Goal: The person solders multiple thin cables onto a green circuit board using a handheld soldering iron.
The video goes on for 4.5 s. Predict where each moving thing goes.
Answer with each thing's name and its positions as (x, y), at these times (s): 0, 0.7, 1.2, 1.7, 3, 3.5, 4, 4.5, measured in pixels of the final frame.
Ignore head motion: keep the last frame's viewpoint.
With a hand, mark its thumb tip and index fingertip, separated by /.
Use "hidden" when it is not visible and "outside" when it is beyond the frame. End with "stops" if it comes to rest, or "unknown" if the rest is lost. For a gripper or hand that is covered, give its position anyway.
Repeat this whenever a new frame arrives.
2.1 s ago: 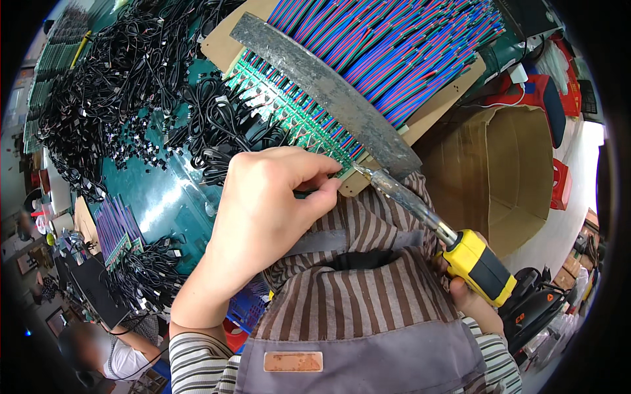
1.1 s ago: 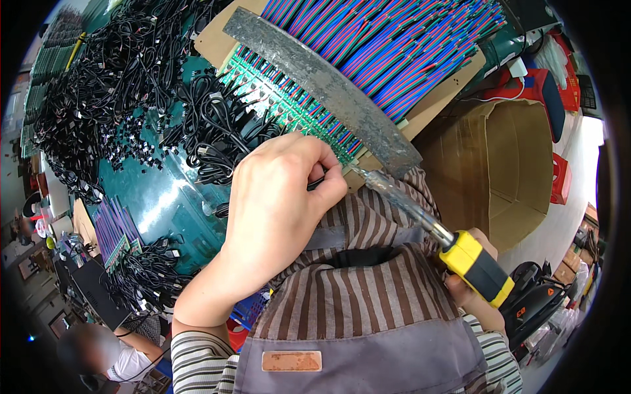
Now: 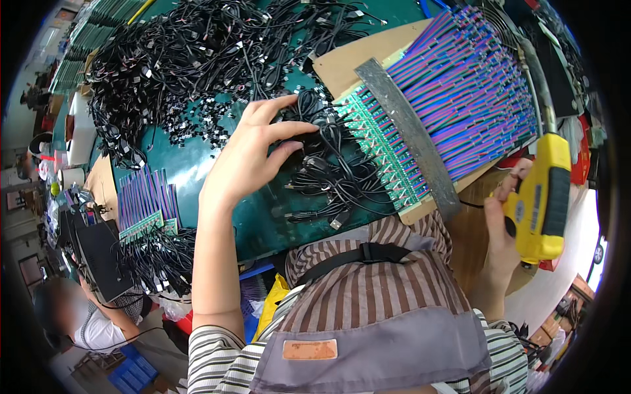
yellow soldering gun: (547, 167) (428, 144) (482, 132) (437, 130) (541, 153) (565, 201) (545, 192) (474, 235)
flat dark metal bar: (414, 131) (414, 131) (414, 131) (414, 131) (488, 104) (539, 124) (528, 128) (481, 191)
green circuit board with black cables and colored wires: (383, 150) (375, 140) (298, 143) (101, 226) (148, 230) stops
stack of green circuit boards with colored wires: hidden hidden (420, 132) (420, 132) (440, 131) (447, 119) (439, 114) (418, 116)
left hand: (290, 143)/(311, 125) (353, 134)/(320, 73) (247, 139)/(239, 137) (71, 249)/(75, 230) (449, 99)/(395, 44) (452, 42)/(432, 31) (418, 33)/(401, 49) (406, 20)/(392, 42)
right hand: (487, 196)/(517, 167) (422, 176)/(448, 144) (454, 163)/(493, 134) (418, 175)/(452, 139) (483, 162)/(522, 153) (512, 181)/(533, 173) (501, 173)/(535, 181) (467, 239)/(487, 234)

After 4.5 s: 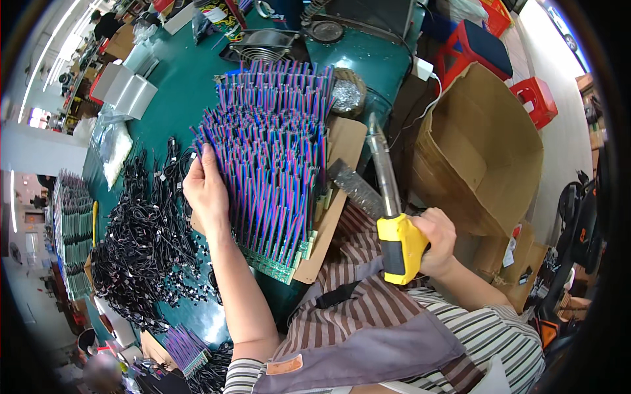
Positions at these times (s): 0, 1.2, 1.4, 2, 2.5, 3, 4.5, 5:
yellow soldering gun: (398, 230) (335, 229) (281, 235) (282, 235) (360, 168) (328, 216) (320, 238) (341, 234)
flat dark metal bar: (367, 197) (265, 215) (238, 229) (243, 230) stops
stack of green circuit boards with colored wires: (264, 202) (280, 214) (275, 212) (278, 205) (283, 198) stops
small black three-pin component: hidden hidden hidden hidden hidden (205, 255) (224, 243) (225, 243)
left hand: (204, 145)/(219, 161) (255, 251)/(235, 249) (263, 248)/(240, 245) (269, 246)/(245, 243) (235, 267)/(222, 259) (205, 258)/(202, 257) (224, 244)/(228, 241) (225, 243)/(229, 241)
right hand: (398, 235)/(408, 220) (328, 253)/(333, 222) (295, 259)/(283, 234) (297, 256)/(281, 232) (349, 222)/(358, 179) (340, 282)/(325, 236) (332, 288)/(317, 271) (347, 285)/(337, 271)

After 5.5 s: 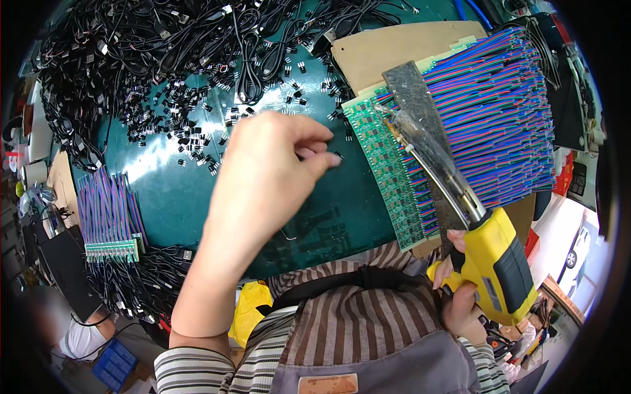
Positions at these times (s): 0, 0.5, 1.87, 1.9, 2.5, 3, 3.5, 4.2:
yellow soldering gun: (490, 238) hidden (476, 231) (476, 231) (473, 235) (488, 241) (482, 237) (471, 236)
small black three-pin component: (338, 157) (345, 155) (351, 127) (352, 127) (350, 125) (350, 125) (345, 127) (345, 127)
left hand: (328, 154)/(324, 133) (332, 160)/(327, 152) (343, 127)/(343, 128) (344, 126)/(342, 128) (342, 120)/(343, 125) (344, 121)/(342, 125) (254, 134)/(245, 127) (268, 136)/(265, 122)

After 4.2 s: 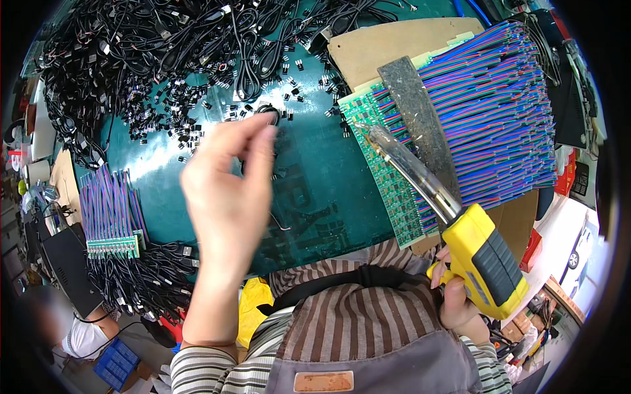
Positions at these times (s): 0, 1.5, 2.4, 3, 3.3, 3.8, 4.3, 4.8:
yellow soldering gun: (471, 233) (472, 238) (537, 285) (541, 218) (552, 276) (507, 260) (499, 253) (479, 245)
small black three-pin component: (274, 122) (351, 135) hidden hidden hidden (346, 134) stops
small black three-pin component: hidden hidden hidden hidden hidden (278, 151) (357, 145) (356, 144)
left hand: (267, 133)/(264, 120) (350, 133)/(343, 141) (334, 132)/(331, 141) (245, 163)/(230, 158) (266, 178)/(253, 165) (268, 151)/(259, 148) (351, 148)/(341, 139) (350, 139)/(347, 151)
right hand: (439, 299)/(443, 257) (436, 285)/(434, 266) (508, 315)/(498, 272) (526, 224)/(528, 215) (531, 302)/(531, 255) (477, 305)/(465, 252) (467, 307)/(458, 240) (446, 283)/(441, 270)

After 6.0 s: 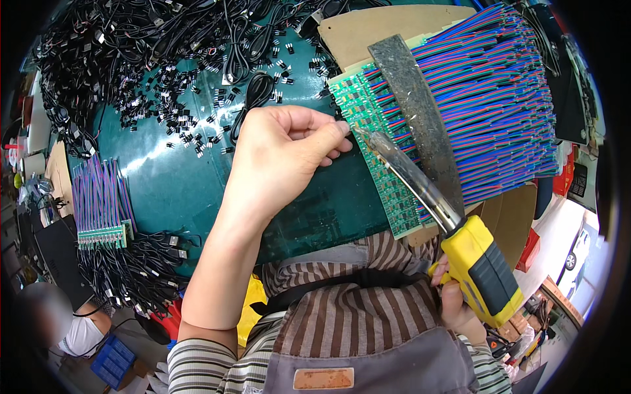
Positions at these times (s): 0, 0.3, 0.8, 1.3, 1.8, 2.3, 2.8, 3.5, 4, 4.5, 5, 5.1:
yellow soldering gun: (470, 244) (486, 247) (491, 240) (482, 234) (486, 226) (485, 231) (477, 246) (470, 250) (477, 252) (496, 240) stops
small black three-pin component: hidden hidden hidden (264, 155) (333, 146) (324, 152) (352, 143) (353, 140) (354, 139) (347, 142) stops
small black three-pin component: hidden hidden hidden hidden hidden hidden hidden hidden hidden hidden (233, 147) (255, 128)
left hand: (344, 125)/(344, 133) (344, 123)/(342, 131) (273, 164)/(265, 146) (257, 166)/(247, 151) (318, 160)/(327, 147) (304, 159)/(308, 145) (348, 139)/(341, 142) (347, 140)/(343, 144) (350, 138)/(343, 142) (306, 153)/(299, 142) (220, 153)/(219, 143) (248, 142)/(245, 125)
right hand: (430, 287)/(434, 268) (453, 284)/(441, 273) (467, 300)/(460, 234) (449, 301)/(450, 233) (467, 289)/(447, 230) (458, 304)/(449, 234) (448, 281)/(443, 261) (436, 291)/(440, 263) (439, 286)/(441, 272) (468, 293)/(464, 230) (462, 293)/(462, 232) (461, 298)/(464, 235)

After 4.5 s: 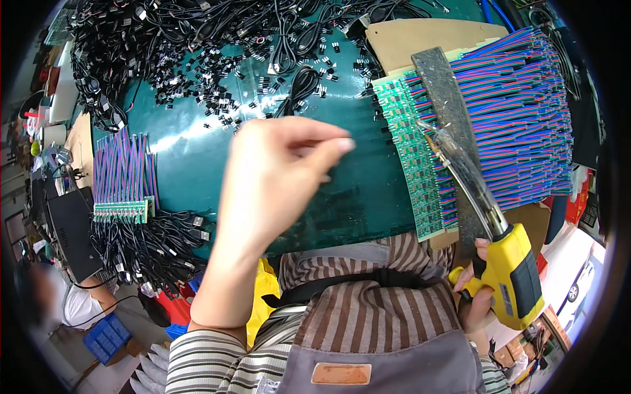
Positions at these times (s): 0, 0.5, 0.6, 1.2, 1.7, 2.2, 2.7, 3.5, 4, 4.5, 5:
yellow soldering gun: (510, 252) (507, 251) (508, 251) (497, 256) (483, 269) (481, 269) (480, 273) (486, 268) (486, 265) (494, 268) (492, 267)
small black three-pin component: hidden (271, 136) (298, 119) (391, 155) (393, 154) (391, 154) (392, 154) (386, 154) stops
small black three-pin component: hidden hidden hidden hidden hidden hidden hidden hidden (305, 154) (378, 184) (389, 168)
left hand: (341, 149)/(334, 139) (256, 140)/(256, 130) (287, 132)/(286, 115) (378, 166)/(377, 151) (387, 150)/(382, 153) (383, 151)/(380, 153) (384, 151)/(381, 153) (379, 156)/(374, 151) (300, 159)/(292, 153) (370, 185)/(367, 176) (386, 176)/(381, 158)
right hand: (479, 301)/(480, 241) (473, 301)/(478, 243) (472, 305)/(479, 245) (471, 304)/(474, 247) (449, 301)/(450, 281) (448, 301)/(451, 279) (446, 301)/(454, 277) (449, 303)/(454, 269) (449, 302)/(454, 272) (458, 303)/(457, 279) (459, 300)/(456, 279)

